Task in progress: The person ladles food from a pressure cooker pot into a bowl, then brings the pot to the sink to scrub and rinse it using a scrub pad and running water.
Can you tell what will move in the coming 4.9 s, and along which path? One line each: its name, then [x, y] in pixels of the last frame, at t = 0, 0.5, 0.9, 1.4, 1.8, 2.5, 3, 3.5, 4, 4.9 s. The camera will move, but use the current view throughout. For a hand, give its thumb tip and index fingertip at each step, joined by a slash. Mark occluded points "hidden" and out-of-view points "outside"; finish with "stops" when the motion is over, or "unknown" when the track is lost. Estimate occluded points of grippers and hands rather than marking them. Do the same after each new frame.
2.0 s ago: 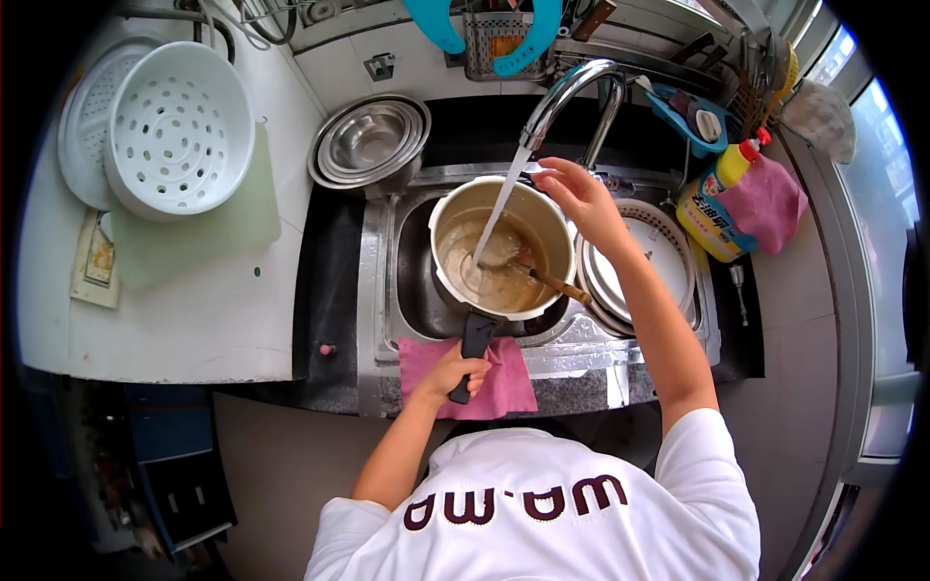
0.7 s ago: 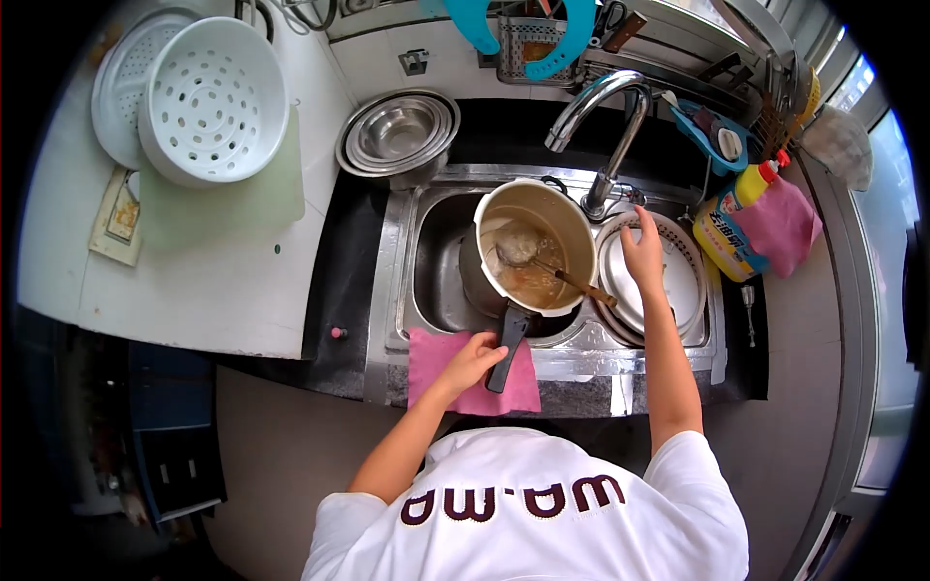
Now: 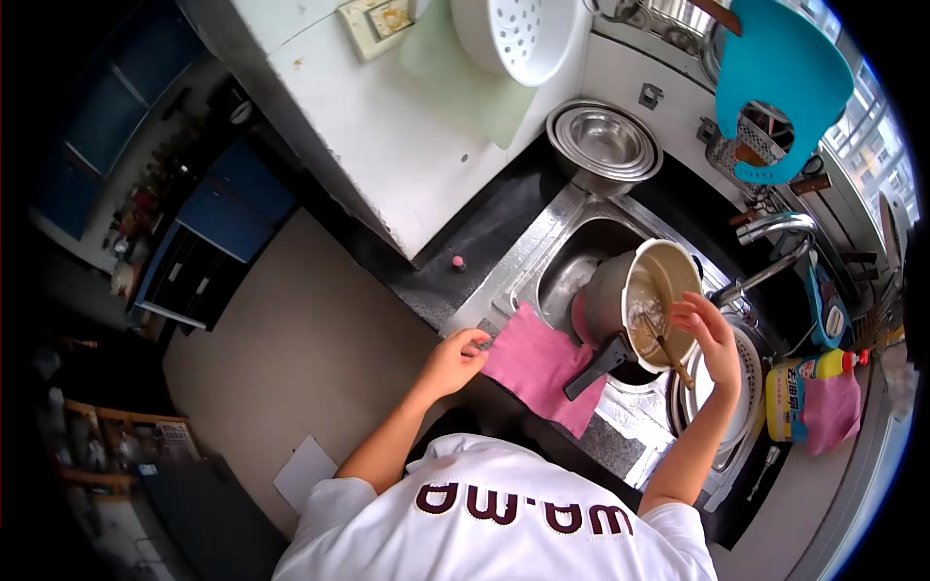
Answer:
white bowl of orange soup: hidden [239, 114] [239, 114] [239, 114] [239, 114] [239, 114] [230, 113] [198, 135] [186, 139] [152, 177]
left hand: [483, 357]/[486, 339] [359, 352]/[363, 342] [274, 358]/[275, 351] [224, 303]/[226, 297] [209, 290]/[213, 290] [184, 228]/[187, 229] [185, 209]/[187, 210] [183, 214]/[186, 216] [180, 222]/[183, 224] [186, 327]/[190, 332]
right hand: [692, 314]/[685, 295] [524, 306]/[533, 285] [307, 291]/[306, 283] [250, 240]/[252, 239] [226, 207]/[230, 207] [237, 121]/[245, 125] [236, 117]/[244, 116] [212, 140]/[219, 140] [206, 141]/[212, 146] [153, 299]/[156, 300]

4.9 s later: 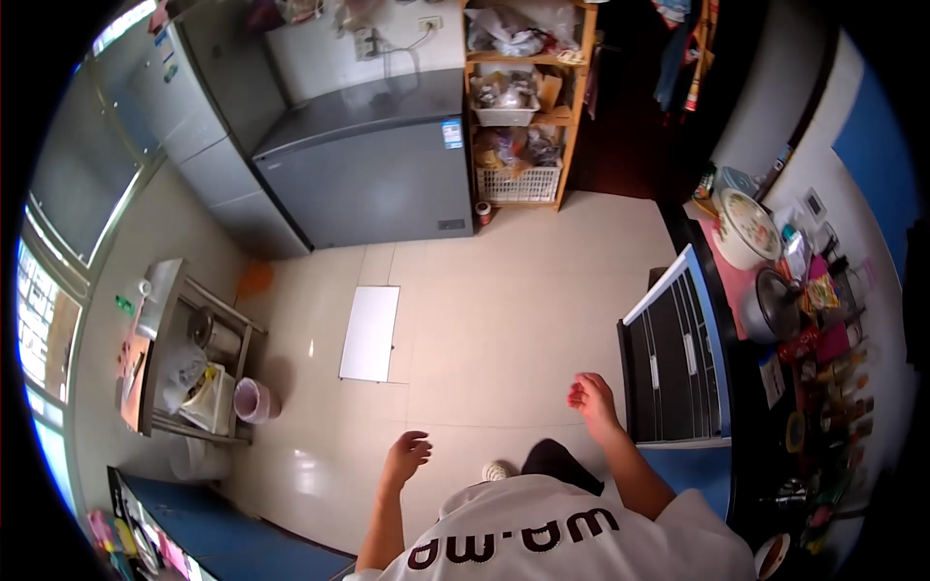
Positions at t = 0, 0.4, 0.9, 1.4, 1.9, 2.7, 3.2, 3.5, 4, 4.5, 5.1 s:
left hand: [425, 443]/[426, 436] [396, 410]/[397, 407] [331, 432]/[333, 433] [258, 493]/[260, 493] [221, 495]/[226, 496] [171, 546]/[173, 547] [159, 557]/[164, 557] [155, 555]/[158, 554] stops
right hand: [581, 377]/[578, 378] [473, 295]/[472, 300] [323, 286]/[324, 292] [214, 375]/[218, 379] [175, 407]/[178, 410] [138, 503]/[141, 505] [141, 542]/[143, 542] [146, 561]/[148, 560] [140, 563]/[142, 566] [143, 570]/[147, 571] [140, 561]/[142, 561]

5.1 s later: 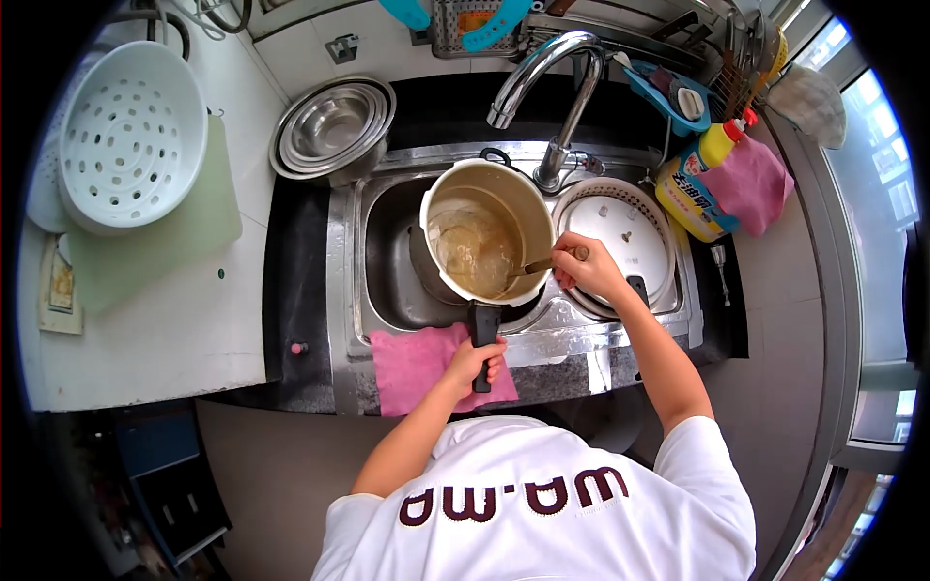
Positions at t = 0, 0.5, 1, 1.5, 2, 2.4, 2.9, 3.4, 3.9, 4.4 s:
metal ladle with wooden handle: [529, 269] [530, 236] [681, 259] [655, 258] stops
round scrub pad with white grip: [690, 103] [690, 103] [690, 103] [690, 103] [688, 102] [536, 210] [483, 291] [486, 296] [475, 293] [510, 271]
left hand: [503, 347]/[504, 344] [504, 348]/[504, 345] [503, 348]/[503, 344] [504, 348]/[503, 345] [497, 341]/[486, 347] stops
right hand: [555, 255]/[554, 256] [574, 295]/[570, 283] [679, 319]/[681, 309] [695, 283]/[685, 262] [696, 101]/[692, 85] [542, 201]/[537, 190] [470, 284]/[472, 281] [469, 284]/[472, 282] [468, 286]/[470, 287] [498, 277]/[497, 269]

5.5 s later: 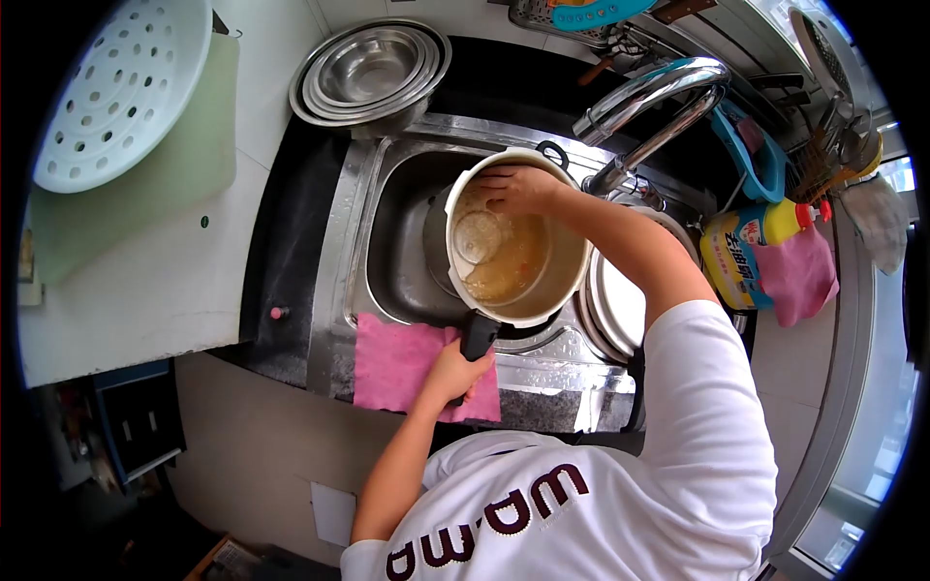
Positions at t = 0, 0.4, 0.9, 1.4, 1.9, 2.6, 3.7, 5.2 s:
round scrub pad with white grip: hidden hidden hidden [483, 279] hidden hidden hidden [509, 188]
right hand: [508, 207]/[493, 209] [543, 256]/[524, 238] [550, 232]/[528, 220] [475, 289]/[474, 269] [516, 265]/[513, 245] [529, 281]/[528, 264] [475, 282]/[480, 270] [517, 170]/[520, 185]

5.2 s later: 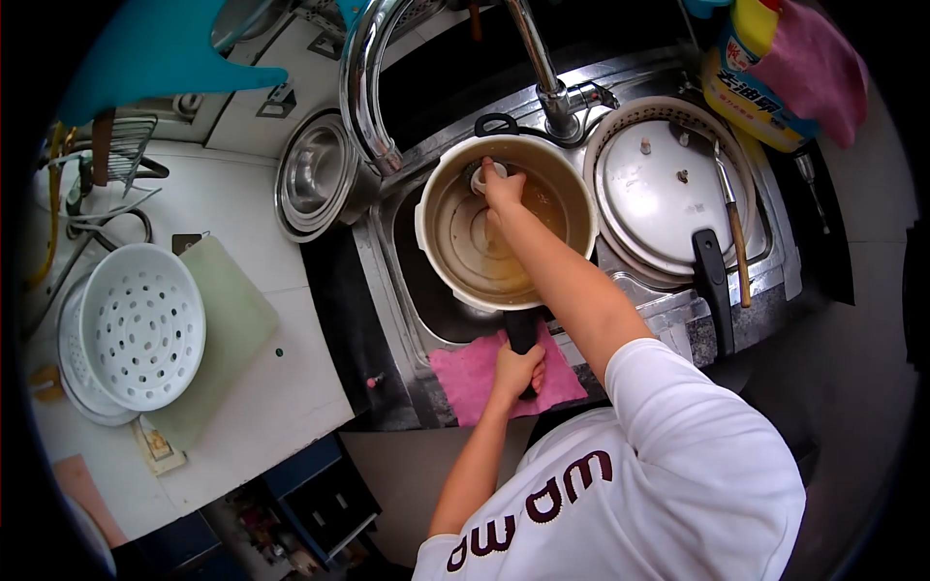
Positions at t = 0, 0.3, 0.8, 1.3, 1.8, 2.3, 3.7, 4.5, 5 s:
round scrub pad with white grip: [487, 179] [452, 242] [473, 238] [465, 238] [456, 239] [458, 254] [466, 193] [467, 198] [468, 201]
right hand: [480, 160]/[500, 166] [434, 235]/[445, 211] [469, 224]/[472, 208] [521, 221]/[508, 214] [439, 229]/[449, 222] [436, 236]/[442, 232] [457, 188]/[478, 175] [505, 209]/[490, 196] [477, 218]/[460, 187]

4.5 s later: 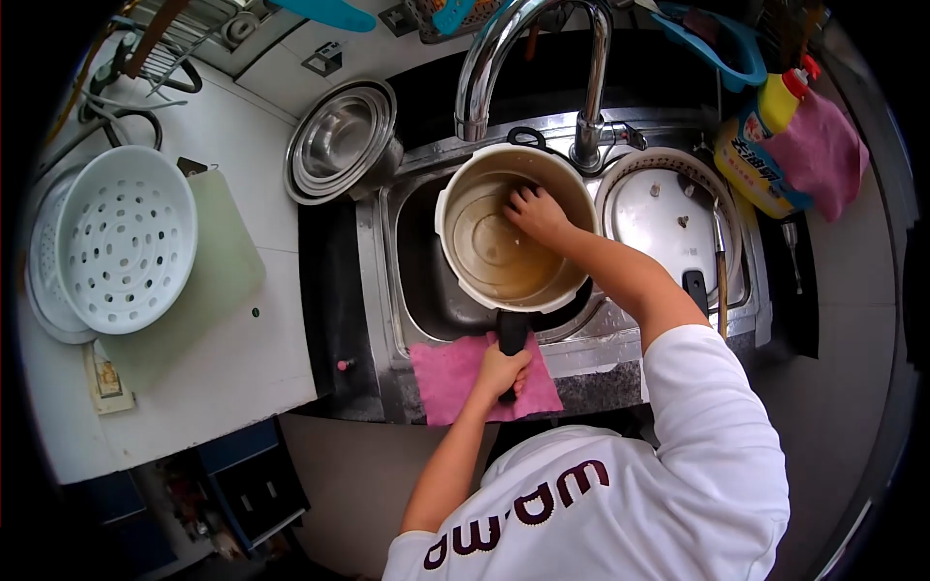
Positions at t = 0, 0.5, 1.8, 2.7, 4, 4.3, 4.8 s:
pressure cooker pot with black handle: [516, 229] [519, 229] [515, 232] [518, 229] [518, 229] [519, 223] [488, 222]
round scrub pad with white grip: [481, 201] [481, 204] hidden [493, 265] hidden [516, 254] [507, 238]
left hand: [531, 354]/[521, 358] [530, 356]/[522, 358] [530, 354]/[522, 361] [533, 353]/[522, 364] [534, 353]/[523, 365] [513, 343]/[514, 345] [497, 362]/[481, 359]
right hand: [514, 220]/[502, 204] [486, 222]/[477, 189] [549, 207]/[531, 191] [477, 277]/[489, 261] [528, 263]/[520, 251] [531, 272]/[519, 251] [508, 261]/[497, 222]

